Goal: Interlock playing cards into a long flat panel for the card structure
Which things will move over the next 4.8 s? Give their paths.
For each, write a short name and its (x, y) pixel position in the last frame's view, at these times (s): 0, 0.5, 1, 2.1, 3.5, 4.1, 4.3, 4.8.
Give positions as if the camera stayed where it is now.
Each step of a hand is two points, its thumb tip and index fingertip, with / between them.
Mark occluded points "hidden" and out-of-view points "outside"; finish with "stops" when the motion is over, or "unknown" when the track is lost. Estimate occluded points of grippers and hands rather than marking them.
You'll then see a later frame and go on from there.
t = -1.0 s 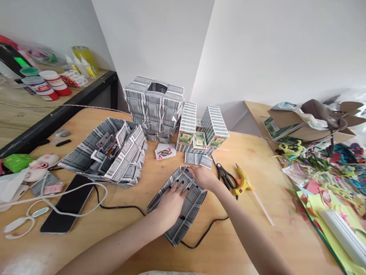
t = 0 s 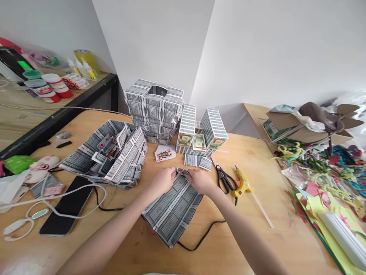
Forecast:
left hand: (174, 173)/(176, 177) (176, 174)/(179, 176) (178, 171)/(181, 168) (179, 174)/(184, 171) (180, 204)/(184, 193) (171, 171)/(176, 168) (172, 171)/(178, 169) (173, 172)/(180, 170)
right hand: (187, 175)/(189, 178) (186, 175)/(187, 175) (184, 173)/(184, 175) (184, 174)/(184, 176) (186, 172)/(183, 173) (189, 175)/(184, 176) (189, 175)/(184, 175) (185, 175)/(179, 175)

